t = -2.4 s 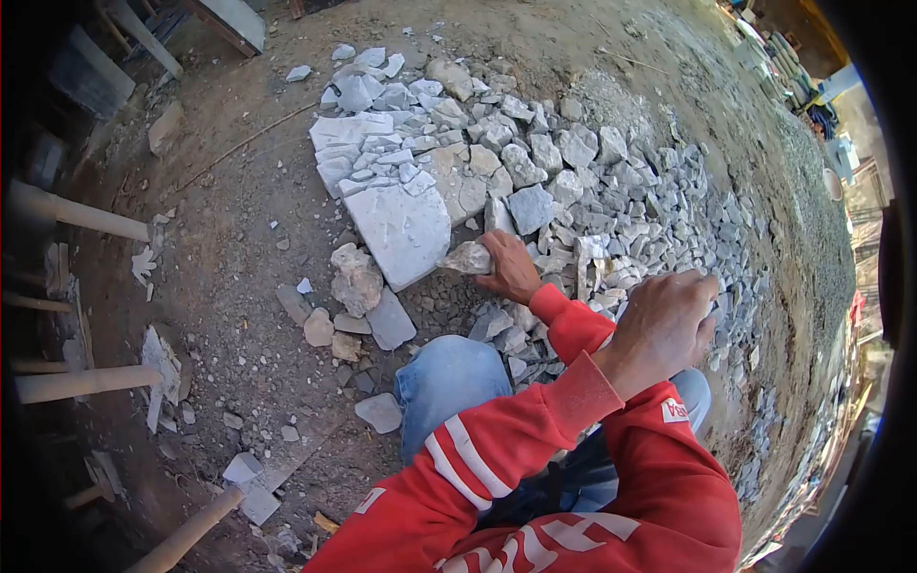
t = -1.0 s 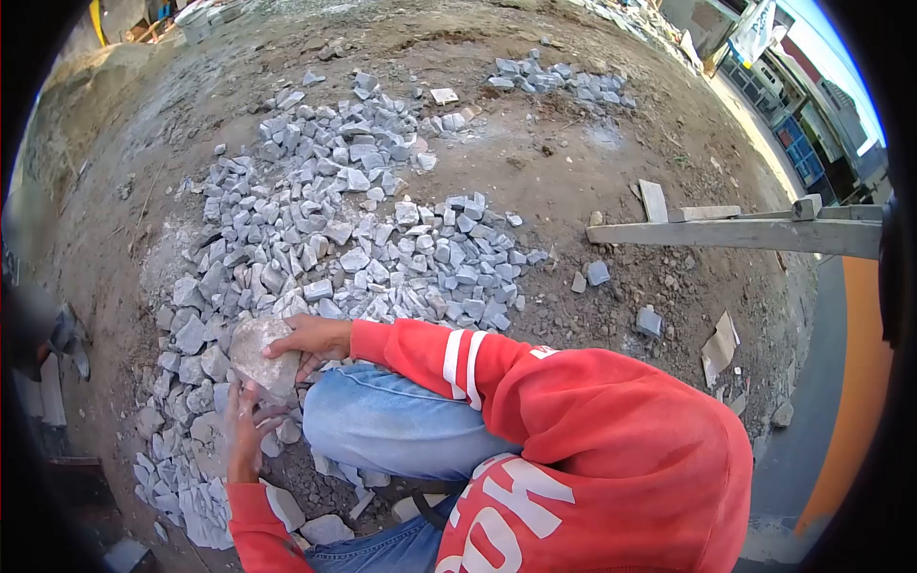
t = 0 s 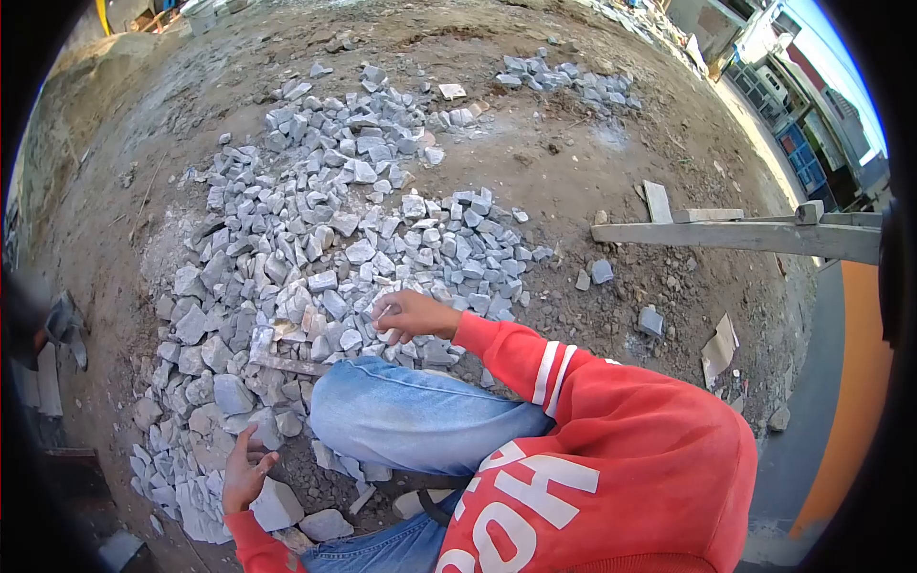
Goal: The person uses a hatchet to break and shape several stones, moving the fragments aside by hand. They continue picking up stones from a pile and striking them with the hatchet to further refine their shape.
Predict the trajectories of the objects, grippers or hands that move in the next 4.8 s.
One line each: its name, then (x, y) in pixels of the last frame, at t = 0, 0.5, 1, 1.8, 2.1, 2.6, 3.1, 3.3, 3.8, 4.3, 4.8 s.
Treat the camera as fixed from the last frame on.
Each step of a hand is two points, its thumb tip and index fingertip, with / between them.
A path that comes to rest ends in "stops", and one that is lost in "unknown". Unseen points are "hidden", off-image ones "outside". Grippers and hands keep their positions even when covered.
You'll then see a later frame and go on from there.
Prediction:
metal hatchet: (287, 364) (287, 364) (287, 364) (287, 364) (287, 364) (287, 364) (287, 364) (287, 364) (288, 360) (302, 377) (299, 378)
chunky gray stone: (259, 427) (259, 427) (259, 427) (259, 427) (259, 427) (259, 427) (259, 427) (259, 427) (259, 427) (270, 427) (289, 471)
left hand: (275, 462)/(253, 427) (283, 463)/(259, 425) (280, 469)/(264, 439) (283, 499)/(260, 477) (273, 505)/(245, 488) (287, 530)/(265, 544) (284, 486)/(245, 486) (284, 491)/(249, 488) (261, 458)/(246, 464) (250, 422)/(260, 432) (313, 444)/(283, 448)
right hand: (376, 323)/(377, 321) (355, 346)/(356, 338) (206, 485)/(202, 480) (254, 496)/(248, 490) (278, 477)/(269, 469) (305, 444)/(286, 436) (304, 369)/(300, 350) (308, 372)/(309, 346) (323, 370)/(312, 348) (339, 387)/(340, 370) (332, 392)/(334, 378)

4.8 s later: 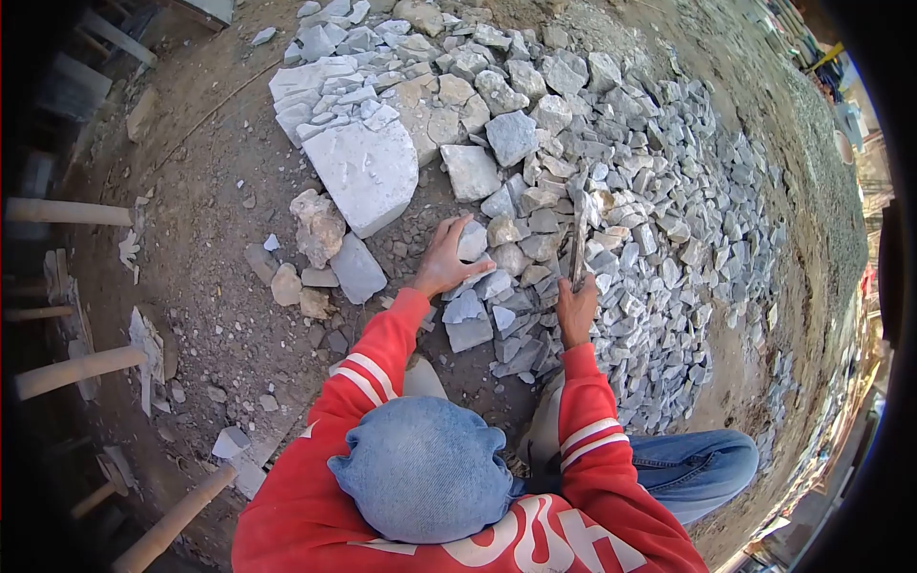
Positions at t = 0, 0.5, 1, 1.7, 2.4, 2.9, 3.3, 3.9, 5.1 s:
metal hatchet: (579, 241) (638, 201) (548, 200) (473, 237) (485, 244) (477, 254) (516, 153) (432, 239) (401, 284)
chunky gray stone: (470, 241) (446, 226) (396, 252) (396, 252) (396, 252) (396, 252) (396, 252) (396, 252) hidden
flat blue-gray stone: (466, 271) (466, 271) (466, 271) (466, 271) (466, 271) (466, 271) (447, 271) (432, 308) (432, 308)
left hand: (490, 258)/(466, 213) (466, 249)/(461, 197) (412, 243)/(392, 227) (407, 250)/(392, 236) (389, 260)/(379, 250) (423, 277)/(412, 261) (436, 289)/(424, 274) (344, 302)/(334, 293) (317, 269)/(286, 256)
right hand: (563, 279)/(575, 278) (614, 242)/(602, 251) (535, 272)/(535, 264) (497, 275)/(508, 279) (501, 275)/(517, 280) (506, 280)/(518, 289) (531, 243)/(536, 253) (471, 299)/(494, 312) (432, 328)/(452, 338)

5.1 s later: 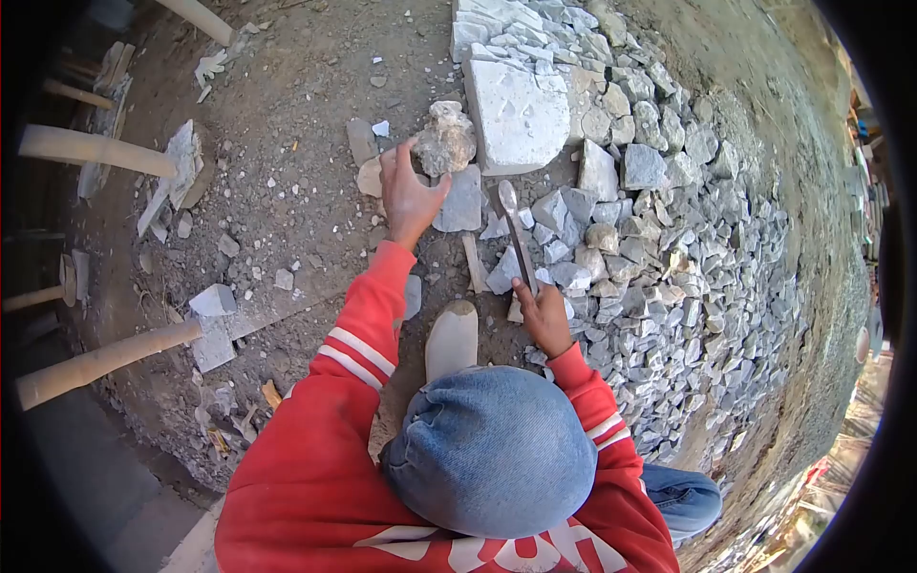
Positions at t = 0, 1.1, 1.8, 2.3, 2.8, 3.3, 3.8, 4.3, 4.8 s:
metal hatchet: (516, 232) hidden (686, 144) (594, 167) (579, 191) (607, 192) hidden (696, 92) (540, 154)
rough tan stone: (444, 139) (570, 114) (594, 116) (594, 116) (598, 98) (523, 112) stops
left hand: (439, 175)/(418, 145) (546, 152)/(556, 134) (546, 116)/(537, 77) (539, 101)/(520, 65) (590, 124)/(575, 77) (514, 156)/(530, 136) (424, 113)/(414, 104) (467, 85)/(451, 78) (435, 114)/(428, 107)
right hand: (517, 286)/(522, 305) (861, 349)/(842, 280) (669, 195)/(653, 222) (562, 203)/(552, 232) (557, 234)/(550, 260) (586, 222)/(572, 233) (877, 291)/(851, 229) (653, 169)/(641, 207) (533, 203)/(542, 227)

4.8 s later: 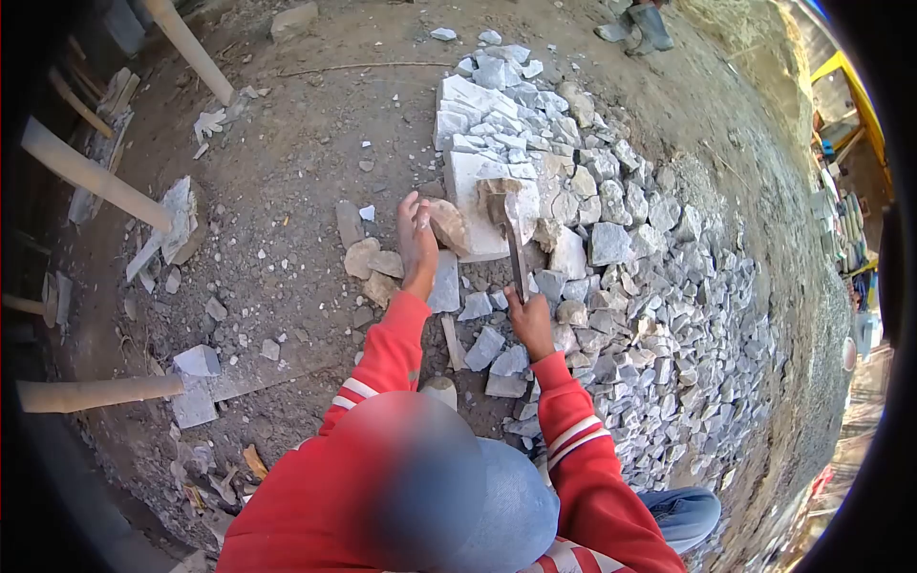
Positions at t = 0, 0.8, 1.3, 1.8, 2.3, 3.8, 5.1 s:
metal hatchet: (513, 241) (827, 295) (522, 238) (647, 263) (583, 280) (750, 327) (593, 267)
rough tan stone: (494, 198) (507, 199) (410, 171) stops
orange-tan stone fragment: (447, 225) (447, 225) (447, 225) (447, 225) (392, 204) (487, 213) (498, 279)
left hand: (420, 204)/(412, 196) (503, 198)/(496, 179) (437, 210)/(425, 197) (418, 209)/(400, 187) (392, 222)/(377, 196) (455, 205)/(451, 196) (499, 298)/(494, 271)
right hand: (507, 287)/(516, 307) (780, 332)/(737, 316) (513, 272)/(510, 300) (612, 303)/(601, 327) (559, 321)/(549, 342) (632, 288)/(606, 287) (570, 311)/(563, 337)

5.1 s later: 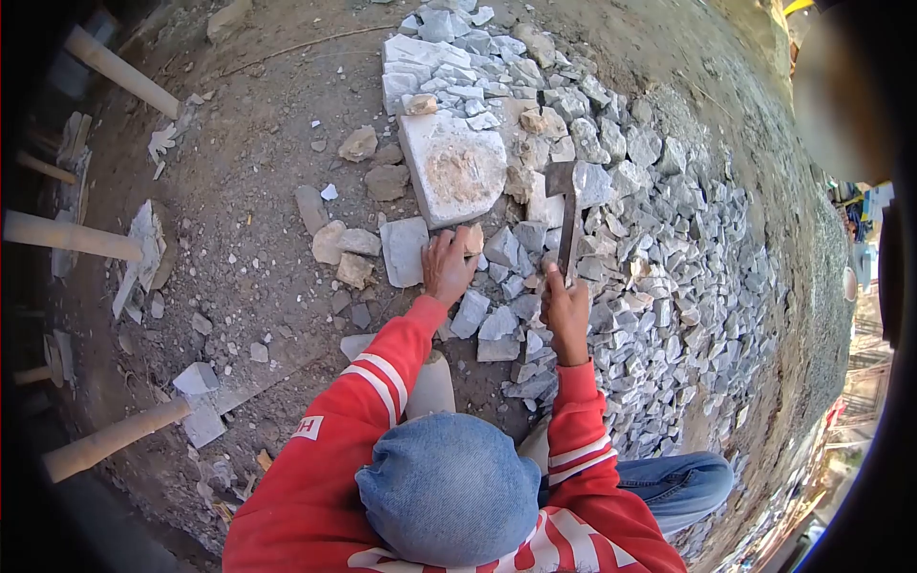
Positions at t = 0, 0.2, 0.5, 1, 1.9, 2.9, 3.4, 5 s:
metal hatchet: (570, 215) (578, 229) (595, 233) (849, 314) (596, 226) (620, 206) (573, 246) (559, 248)
small tan stone chip: (420, 105) (420, 105) (420, 105) (389, 113) (361, 208) stops
left hand: (476, 259)/(466, 232) (484, 255)/(477, 225) (459, 159)/(451, 130) (404, 134)/(405, 126) (662, 537)/(692, 494) (618, 568)/(651, 519) (639, 539)/(666, 486) (634, 556)/(671, 501)
right hand: (551, 265)/(547, 294) (560, 272)/(557, 299) (576, 272)/(562, 294) (826, 303)/(793, 265) (597, 265)/(595, 277) (617, 249)/(597, 270) (551, 273)/(550, 295) (529, 278)/(522, 298)

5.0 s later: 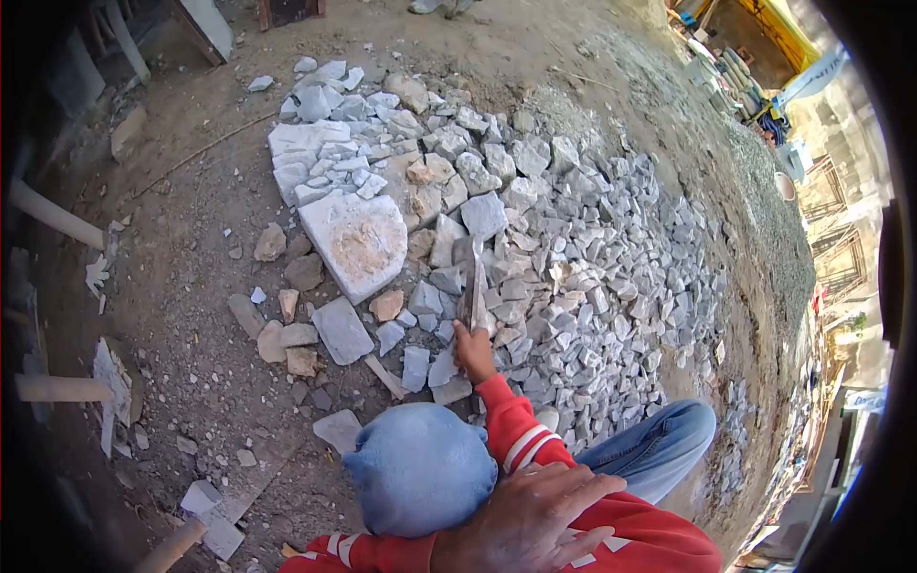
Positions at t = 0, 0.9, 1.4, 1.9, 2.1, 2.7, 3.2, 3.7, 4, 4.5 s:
metal hatchet: (474, 284) (802, 195) (574, 126) (515, 236) (596, 130) (530, 204) (619, 194) (769, 138) (534, 213) (791, 137)
left hand: (610, 536)/(622, 483) (610, 527)/(623, 476) (618, 536)/(629, 494) (603, 536)/(608, 495) (606, 536)/(615, 493) (604, 524)/(618, 480) (610, 490)/(616, 437) (609, 476)/(614, 431) (612, 470)/(618, 425) (601, 489)/(610, 440)
right hand: (455, 320)/(455, 339) (761, 200)/(700, 162) (572, 205)/(569, 233) (514, 269)/(523, 287) (585, 197)/(584, 227) (532, 241)/(539, 262) (565, 215)/(561, 225) (736, 137)/(719, 171) (518, 250)/(515, 270) (759, 149)/(743, 143)

